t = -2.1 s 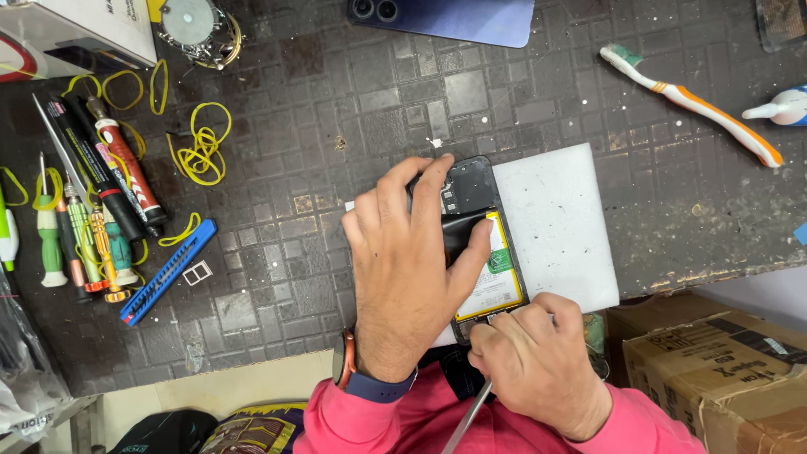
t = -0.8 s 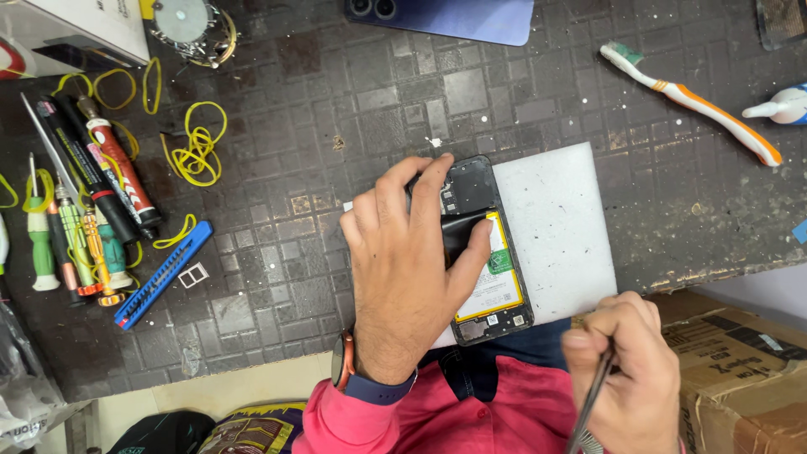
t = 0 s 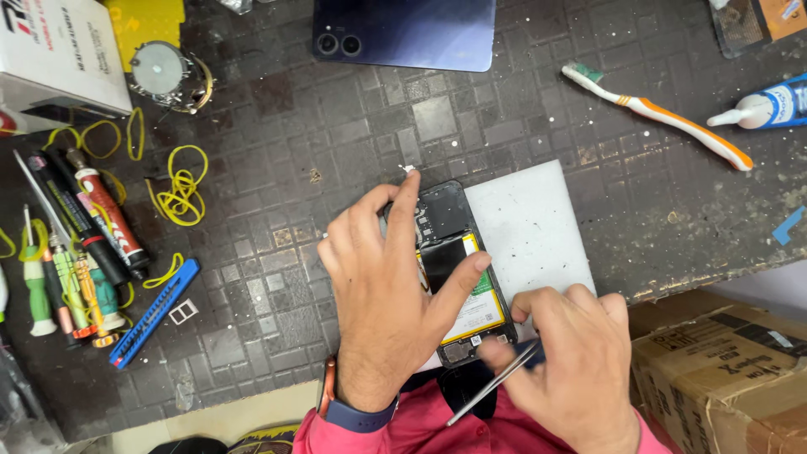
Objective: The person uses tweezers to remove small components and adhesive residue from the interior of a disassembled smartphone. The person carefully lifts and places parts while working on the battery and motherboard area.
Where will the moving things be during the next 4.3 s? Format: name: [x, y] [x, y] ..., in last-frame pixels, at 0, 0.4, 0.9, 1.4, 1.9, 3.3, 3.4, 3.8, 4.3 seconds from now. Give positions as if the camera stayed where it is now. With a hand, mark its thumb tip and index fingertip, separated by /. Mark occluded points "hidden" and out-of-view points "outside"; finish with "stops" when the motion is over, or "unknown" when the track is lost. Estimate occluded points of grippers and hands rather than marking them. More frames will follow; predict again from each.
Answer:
opened smartphone with exposed battery: [454, 272] [463, 281] [465, 309] [415, 285] [478, 293] [472, 285] [471, 286] [469, 281] [467, 280]
metal tweezers: [494, 382] [488, 360] [492, 358] [501, 364] [510, 353] [612, 287] [617, 283] [637, 367] [586, 397]
left hand: [488, 259]/[410, 179] [474, 237]/[427, 184] [484, 273]/[466, 240] [365, 307]/[367, 258] [472, 317]/[443, 261] [446, 249]/[414, 291] [444, 249]/[417, 293] [477, 277]/[444, 237] [489, 294]/[483, 262]
right hand: [478, 343]/[516, 317] [476, 369]/[521, 325] [481, 371]/[526, 327] [514, 392]/[531, 345] [547, 341]/[548, 342] [610, 310]/[590, 316] [607, 304]/[595, 301] [592, 335]/[619, 327] [562, 374]/[588, 372]

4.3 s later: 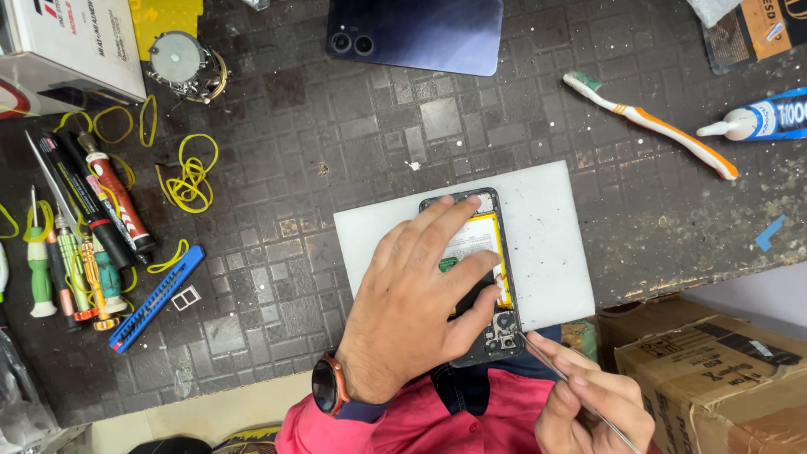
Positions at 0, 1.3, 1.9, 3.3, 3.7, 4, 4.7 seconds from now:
metal tweezers: [583, 397] [555, 405] [552, 403] [557, 387] [559, 382] [552, 370] [552, 366]
left hand: [491, 292]/[486, 261] [492, 289]/[491, 254] [492, 290]/[488, 255] [492, 285]/[485, 242] stops
right hand: [559, 374]/[585, 372] [540, 375]/[558, 376] [539, 387]/[557, 388] [541, 352]/[555, 366] [535, 333]/[552, 356] [528, 325]/[546, 350] [524, 312]/[537, 329]

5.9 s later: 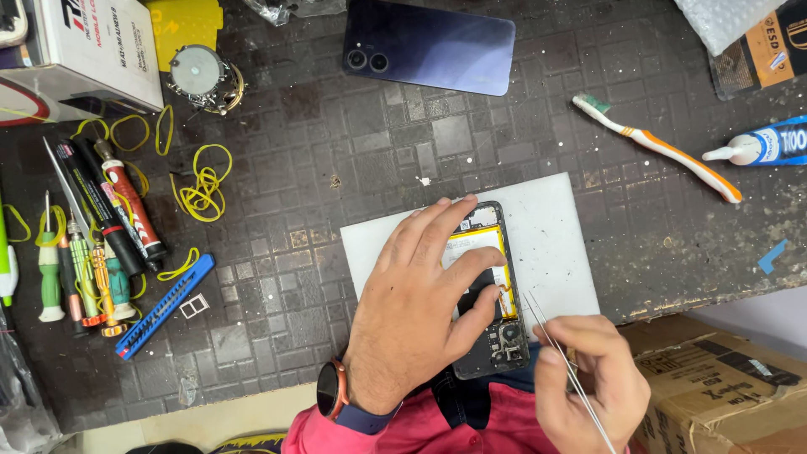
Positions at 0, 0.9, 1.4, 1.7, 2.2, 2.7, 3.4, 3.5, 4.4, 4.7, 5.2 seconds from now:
metal tweezers: [569, 371] [547, 343] [555, 361] [562, 335] [563, 305] [623, 305] [603, 292] [602, 293] [605, 292] stops
left hand: [494, 292]/[491, 259] [491, 291]/[488, 256] [491, 293]/[487, 244] [487, 292]/[486, 244] [490, 296]/[490, 246] [490, 292]/[504, 259] [496, 295]/[511, 258] [501, 294]/[515, 266] [489, 295]/[508, 262] [494, 295]/[509, 266] [498, 297]/[507, 259]
right hand: [548, 341]/[559, 325] [523, 304]/[535, 306] [523, 303]/[536, 308] [520, 286]/[535, 290] [516, 261]/[529, 266] [603, 254]/[586, 251] [577, 269]/[617, 251] [575, 267]/[615, 248] [578, 266]/[618, 250] [579, 266]/[619, 252] [581, 264]/[624, 255]

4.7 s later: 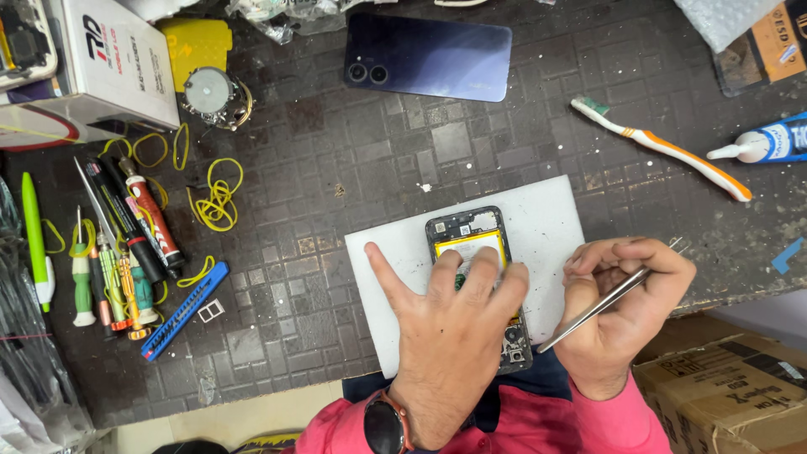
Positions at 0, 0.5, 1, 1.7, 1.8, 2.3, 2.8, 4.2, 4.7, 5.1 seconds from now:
metal tweezers: [612, 296] [614, 298] [614, 299] [615, 302] [615, 301] [614, 302] [620, 306] [650, 346] [530, 337] [621, 314]
left hand: [496, 299]/[510, 271] [500, 301]/[508, 264] [498, 302]/[510, 259] [498, 297]/[504, 272] [503, 292]/[501, 283] [506, 288]/[498, 282] [509, 278]/[499, 271] [503, 290]/[500, 274] [523, 308]/[527, 258] [497, 285]/[498, 273]
right hand: [583, 270]/[622, 256] [585, 269]/[627, 259] [587, 268]/[626, 261] [588, 273]/[630, 264] [587, 272]/[631, 263] [584, 270]/[628, 264] [591, 272]/[634, 283] [593, 298]/[654, 304] [470, 313]/[520, 291] [582, 235]/[621, 249]

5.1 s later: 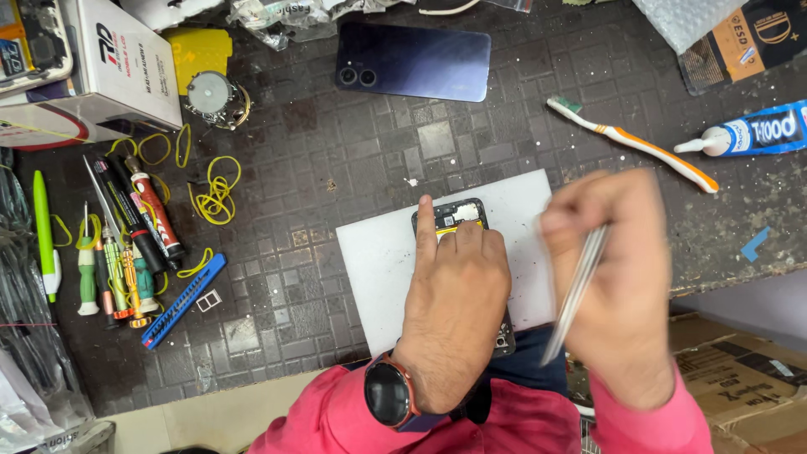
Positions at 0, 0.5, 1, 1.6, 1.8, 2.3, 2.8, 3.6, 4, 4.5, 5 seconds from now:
metal tweezers: [580, 280] [617, 239] [639, 238] [675, 259] [667, 248] [640, 243] [543, 324] [525, 311] [522, 307] [571, 294] [555, 332]
left hand: [479, 268]/[480, 257] [492, 270]/[477, 259] [473, 267]/[465, 262] [341, 234]/[344, 252] [218, 282]/[208, 327] [409, 238]/[396, 206] [443, 229]/[443, 198] stops
right hand: [545, 210]/[579, 222] [610, 194]/[632, 212] [626, 193]/[643, 206] [673, 199]/[644, 192] [665, 196]/[658, 179] [622, 217]/[634, 202] [525, 304]/[541, 307] [508, 284]/[521, 291] [494, 269]/[509, 276] [518, 246]/[535, 253] [531, 310]/[555, 297]

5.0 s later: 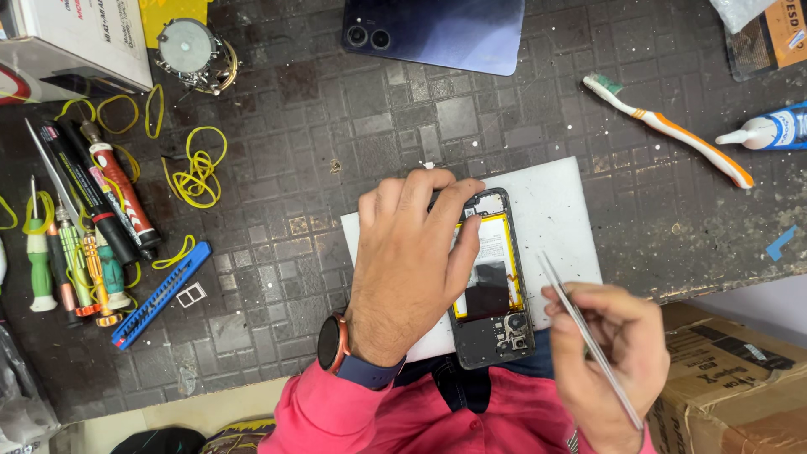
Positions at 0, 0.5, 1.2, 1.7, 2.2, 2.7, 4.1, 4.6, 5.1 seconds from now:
metal tweezers: [589, 338] [573, 331] [599, 332] [585, 344] [567, 343] [558, 324] [570, 313] [594, 272] [616, 286]
right hand: [561, 312]/[589, 299] [563, 318]/[587, 296] [557, 302]/[597, 297] [549, 303]/[581, 312] [540, 296]/[552, 300] [531, 279]/[546, 288] [527, 259]/[543, 271] [539, 234]/[556, 236] [563, 261]/[598, 252]

